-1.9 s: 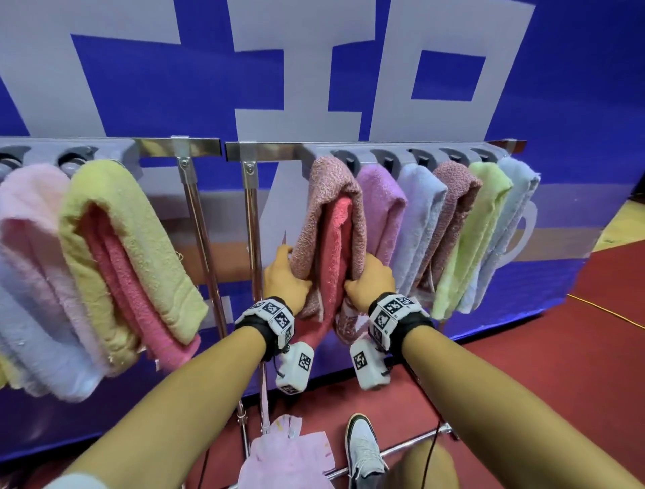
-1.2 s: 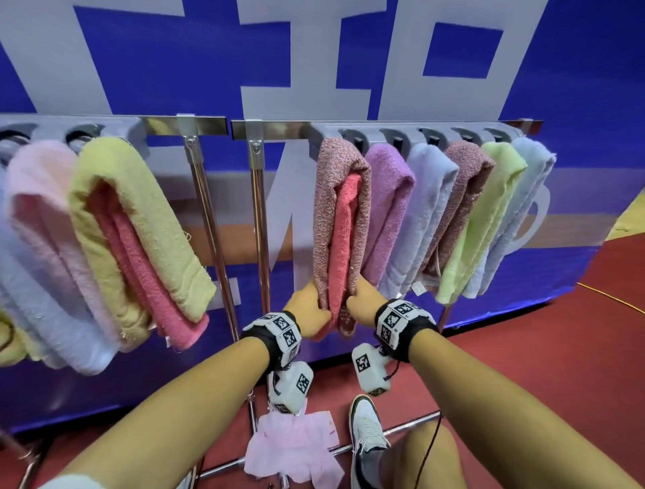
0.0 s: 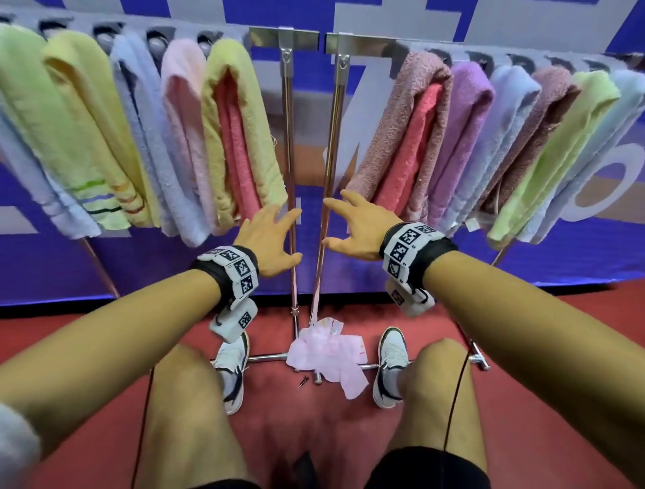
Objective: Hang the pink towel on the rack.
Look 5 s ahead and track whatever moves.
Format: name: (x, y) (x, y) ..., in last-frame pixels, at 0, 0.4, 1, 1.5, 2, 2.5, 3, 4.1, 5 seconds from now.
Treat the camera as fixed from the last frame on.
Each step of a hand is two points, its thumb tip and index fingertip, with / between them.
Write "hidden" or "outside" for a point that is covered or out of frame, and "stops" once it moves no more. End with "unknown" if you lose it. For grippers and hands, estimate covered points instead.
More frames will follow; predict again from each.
light pink towel with stripes: (329, 353) (329, 353) (329, 353) (329, 353) (329, 346) (312, 338) (301, 330) (305, 245) (302, 245)
left hand: (300, 256)/(294, 207) (319, 292)/(310, 255) (305, 309)/(291, 295) (298, 314)/(288, 301) (300, 324)/(293, 310) (312, 335)/(312, 308) (299, 288)/(291, 289) (219, 138)/(197, 149) (259, 108)/(260, 122)
right hand: (324, 241)/(326, 197) (342, 293)/(346, 263) (321, 326)/(323, 315) (313, 341)/(314, 336) (316, 375)/(314, 367) (310, 332)/(306, 320) (308, 301)/(310, 296) (382, 125)/(387, 133) (379, 112)/(365, 103)

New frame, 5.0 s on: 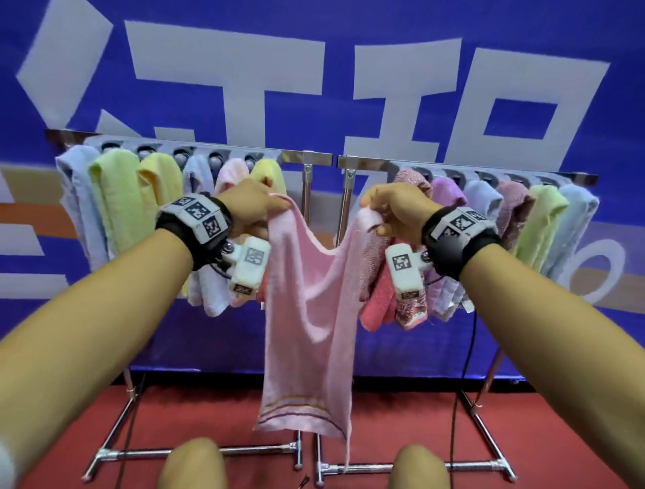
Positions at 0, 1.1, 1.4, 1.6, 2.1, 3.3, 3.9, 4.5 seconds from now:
light pink towel with stripes: (312, 315) (338, 338) (336, 349) (333, 351) (336, 351) (311, 303) (332, 314) (321, 327)
left hand: (288, 206)/(288, 215) (341, 224)/(348, 232) (342, 227)/(352, 237) (349, 230)/(354, 238) (348, 240)/(351, 241) (288, 202)/(296, 200) (295, 201)/(299, 200) (304, 219)/(303, 229)
right hand: (376, 211)/(365, 205) (337, 232)/(342, 242) (342, 235)/(351, 248) (341, 236)/(351, 248) (336, 239)/(349, 253) (366, 220)/(370, 217) (373, 208)/(376, 216) (365, 219)/(367, 215)

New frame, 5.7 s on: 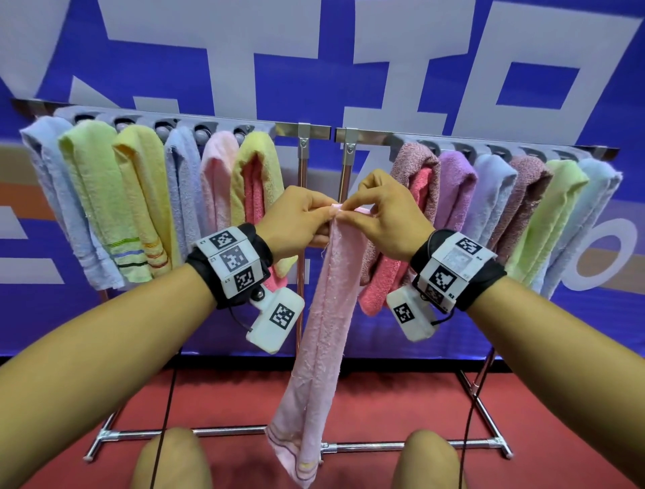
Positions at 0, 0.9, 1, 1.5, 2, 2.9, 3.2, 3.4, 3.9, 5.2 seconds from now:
light pink towel with stripes: (322, 341) (332, 341) (330, 335) (328, 304) (336, 298) (326, 294) (318, 294) (320, 283) (320, 291) (421, 275)
left hand: (336, 207)/(348, 216) (339, 221)/(347, 214) (333, 212)/(343, 204) (322, 186)/(333, 179) (347, 211)/(342, 197) (357, 232)/(354, 244) (352, 231)/(341, 246) (342, 237)/(340, 256) (348, 210)/(358, 228) (431, 182)/(436, 180)
right hand: (335, 215)/(337, 212) (342, 211)/(346, 215) (349, 225)/(356, 226) (357, 197)/(375, 168) (340, 172)/(353, 179) (365, 203)/(369, 218) (335, 215)/(326, 232) (345, 197)/(351, 213) (332, 202)/(325, 234) (446, 197)/(448, 187)

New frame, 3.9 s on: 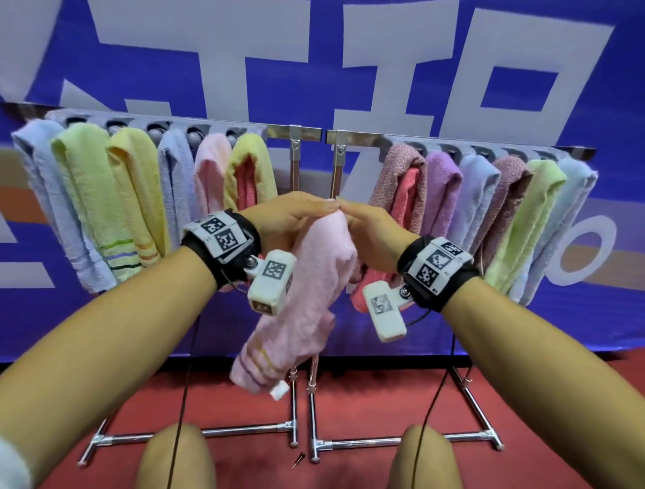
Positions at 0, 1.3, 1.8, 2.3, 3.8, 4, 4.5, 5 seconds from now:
light pink towel with stripes: (312, 287) (409, 270) (453, 227) (467, 210) (443, 225) (438, 229) (444, 221) (437, 208)
left hand: (339, 208)/(348, 226) (416, 182)/(421, 179) (453, 157)/(466, 148) (449, 148)/(456, 137) (448, 170)/(446, 162) (447, 191)/(442, 168) (440, 171)/(437, 144) (419, 231)/(452, 182)
right hand: (323, 201)/(317, 233) (431, 195)/(432, 186) (480, 162)/(481, 152) (476, 152)/(472, 146) (463, 172)/(443, 163) (453, 190)/(444, 161) (462, 161)/(452, 152) (453, 211)/(455, 177)

